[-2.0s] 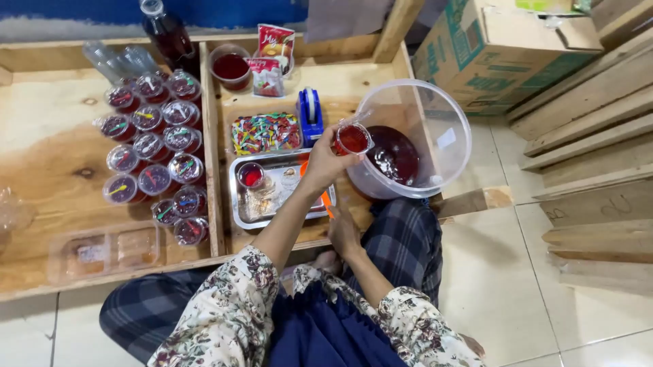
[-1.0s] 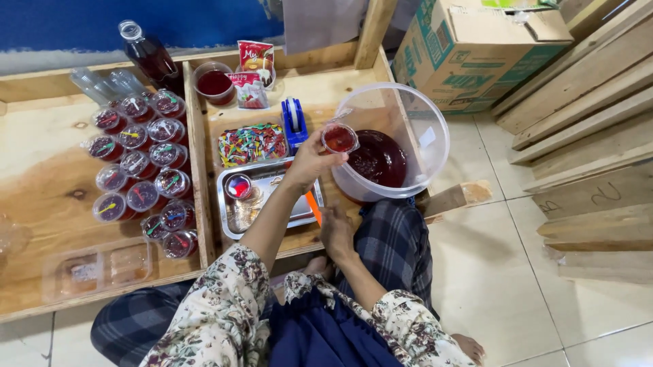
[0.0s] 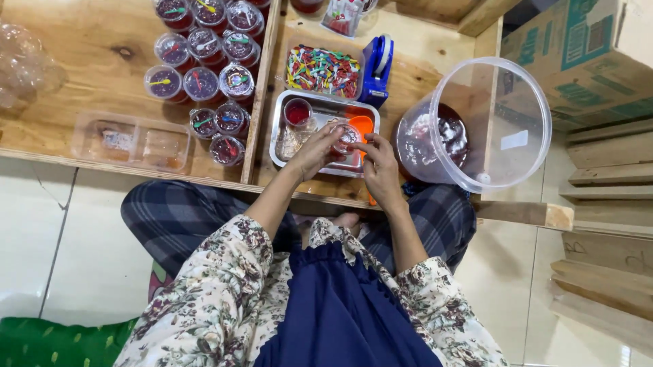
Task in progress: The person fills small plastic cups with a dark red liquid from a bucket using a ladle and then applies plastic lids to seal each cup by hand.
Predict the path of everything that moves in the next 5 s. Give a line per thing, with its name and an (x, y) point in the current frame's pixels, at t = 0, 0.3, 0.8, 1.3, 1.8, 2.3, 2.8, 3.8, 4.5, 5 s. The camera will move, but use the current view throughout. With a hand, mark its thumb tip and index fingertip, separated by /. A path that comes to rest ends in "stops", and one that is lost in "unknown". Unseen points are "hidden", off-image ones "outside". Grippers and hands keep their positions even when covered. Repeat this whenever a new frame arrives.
small clear cup with hinged lid: (346, 140) (341, 147) (344, 152) (343, 155) (343, 151) (323, 125) (312, 118) (305, 122) (298, 113) (251, 110)
tiny red plastic spoon: hidden hidden hidden hidden hidden hidden hidden hidden (298, 110) (252, 109)
left hand: (342, 129)/(344, 122) (340, 144)/(340, 130) (345, 150)/(341, 134) (344, 154)/(343, 138) (345, 149)/(343, 135) (323, 122)/(319, 109) (311, 117)/(305, 104) (305, 121)/(298, 106) (295, 113)/(290, 99) (246, 108)/(239, 103)
right hand: (367, 157)/(352, 144) (358, 145)/(361, 133) (349, 150)/(351, 142) (350, 150)/(353, 144) (348, 147)/(351, 142) (345, 110)/(346, 102) (329, 96)/(317, 86) (331, 98)/(322, 93) (323, 120)/(301, 112) (269, 122)/(260, 109)

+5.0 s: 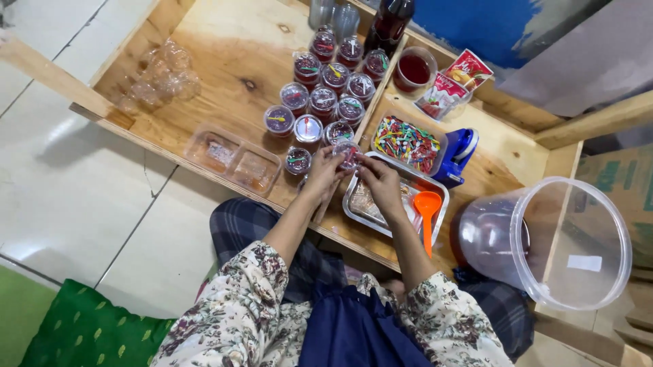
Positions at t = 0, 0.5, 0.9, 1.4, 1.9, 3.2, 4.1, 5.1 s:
orange plastic ladle: (428, 219) (428, 219) (428, 219) (428, 219) (428, 219) (428, 219) (428, 224) (551, 240)
small clear cup with hinged lid: (347, 156) (291, 119) (292, 95) (294, 92) (295, 90) (303, 91) stops
small clear cup with hinged lid: (396, 209) (396, 209) (396, 209) (396, 209) (396, 209) (391, 211) (392, 227) (413, 217)
tiny red plastic spoon: (348, 155) (291, 118) (291, 94) (293, 91) (296, 88) (306, 91) stops
left hand: (342, 153)/(335, 145) (287, 118)/(283, 112) (286, 96)/(283, 90) (292, 90)/(288, 85) (292, 90)/(289, 86) (378, 222)/(385, 209) (398, 219)/(388, 213) (406, 197)/(416, 202)
right hand: (361, 172)/(357, 158) (303, 147)/(301, 130) (297, 120)/(301, 104) (293, 113)/(301, 100) (290, 109)/(299, 98) (390, 219)/(403, 205) (423, 247)/(430, 223) (555, 297)/(560, 284)

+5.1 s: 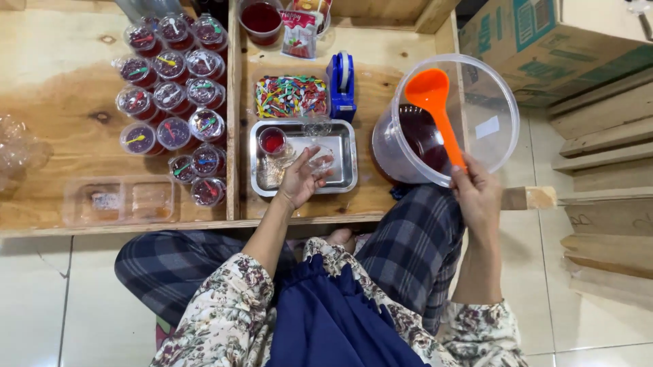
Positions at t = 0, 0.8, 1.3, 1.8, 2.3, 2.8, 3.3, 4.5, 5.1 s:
orange plastic ladle: (441, 117) (414, 113) (415, 158) (421, 123) (399, 126) (434, 134) (401, 130) (426, 114) (420, 119)
small clear cup with hinged lid: (321, 163) (323, 164) (325, 167) (326, 167) (322, 168) (324, 168) (322, 171) (337, 173) (359, 146)
left hand: (305, 149)/(318, 148) (307, 151)/(318, 151) (311, 153)/(321, 152) (311, 154)/(320, 152) (308, 156)/(318, 154) (309, 157)/(318, 155) (306, 160)/(316, 157) (322, 155)/(332, 153) (343, 120)/(353, 120)
right hand: (458, 169)/(458, 154) (437, 116)/(436, 120) (436, 158)/(435, 157) (439, 131)/(443, 134) (418, 132)/(417, 133) (455, 124)/(453, 129) (419, 129)/(419, 129) (453, 134)/(457, 127) (471, 149)/(473, 131)

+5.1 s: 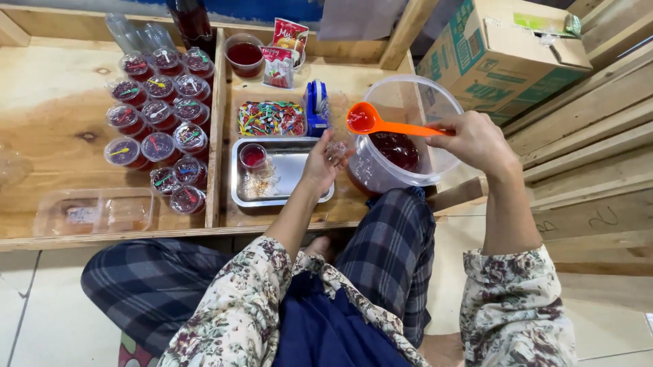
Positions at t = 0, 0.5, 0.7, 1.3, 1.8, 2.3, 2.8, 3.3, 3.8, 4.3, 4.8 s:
orange plastic ladle: (388, 125) (360, 130) (355, 132) (399, 124) (380, 161) (396, 139) (399, 124) (370, 128) (371, 124) (401, 124) (411, 125)
small clear cup with hinged lid: (338, 151) (329, 147) (328, 147) (328, 147) (325, 151) (328, 150) (337, 147) (332, 141) (331, 139) (339, 139) (318, 140)
left hand: (324, 129)/(333, 132) (313, 128)/(326, 134) (312, 128)/(326, 134) (312, 133)/(325, 141) (309, 137)/(321, 144) (314, 136)/(325, 143) (322, 137)/(338, 138) (317, 127)/(330, 136) (316, 127)/(329, 135) (323, 131)/(342, 133) (302, 126)/(317, 135)
right hand: (429, 141)/(429, 130) (399, 151)/(392, 136) (398, 154)/(388, 142) (430, 143)/(424, 135) (394, 161)/(390, 161) (435, 145)/(429, 141) (460, 133)/(448, 125) (423, 138)/(412, 128) (421, 137)/(411, 126) (457, 146)/(446, 134) (435, 171)/(429, 152)

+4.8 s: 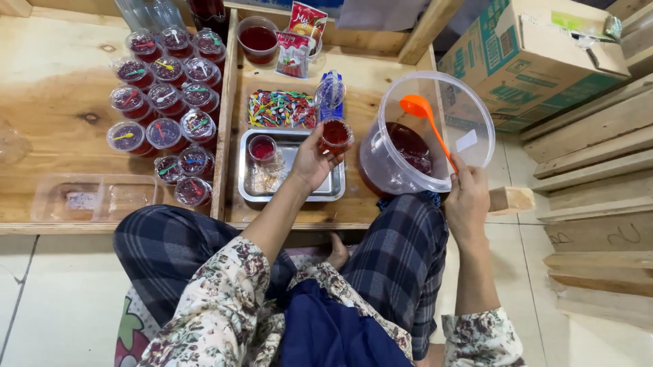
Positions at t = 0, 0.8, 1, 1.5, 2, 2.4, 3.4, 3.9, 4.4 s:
orange plastic ladle: (433, 124) (347, 143) (332, 158) (317, 159) stops
small clear cup with hinged lid: (335, 135) (291, 140) (285, 139) (303, 151) (301, 147) (302, 157) (309, 172) (311, 172) (303, 163)
left hand: (319, 120)/(333, 129) (275, 128)/(289, 135) (272, 127)/(282, 129) (291, 139)/(298, 135) (284, 136)/(299, 138) (302, 153)/(301, 144) (309, 167)/(305, 157) (315, 168)/(311, 152) (302, 158)/(299, 144)
right hand: (454, 175)/(451, 154) (369, 176)/(361, 163) (351, 185)/(341, 169) (327, 143)/(327, 125) (322, 132)/(306, 140) (312, 150)/(310, 141) (312, 166)/(316, 162) (312, 160)/(316, 161) (308, 163)/(311, 156)

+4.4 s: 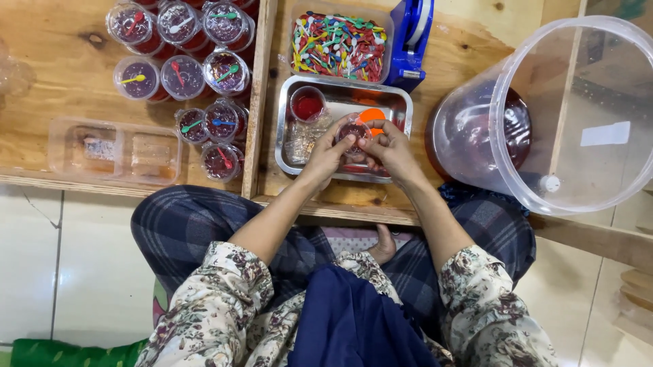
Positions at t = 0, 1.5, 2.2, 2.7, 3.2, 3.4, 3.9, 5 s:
small clear cup with hinged lid: (354, 140) (346, 129) (344, 138) (346, 154) (341, 153) (332, 150) (246, 116) (175, 66)
tiny blue plastic spoon: hidden hidden (346, 127) (347, 157) (343, 155) (335, 150) (247, 113) (174, 64)
left hand: (355, 136)/(354, 112) (355, 132)/(347, 107) (348, 153)/(344, 118) (341, 166)/(344, 127) (341, 151)/(341, 128) (331, 148)/(331, 125) (240, 110)/(236, 93) (173, 69)/(165, 56)
right hand: (361, 140)/(366, 128) (339, 57)/(340, 49) (357, 132)/(356, 124) (356, 163)/(355, 149) (348, 160)/(348, 153) (348, 157)/(353, 134) (263, 120)/(270, 104) (192, 81)/(188, 61)

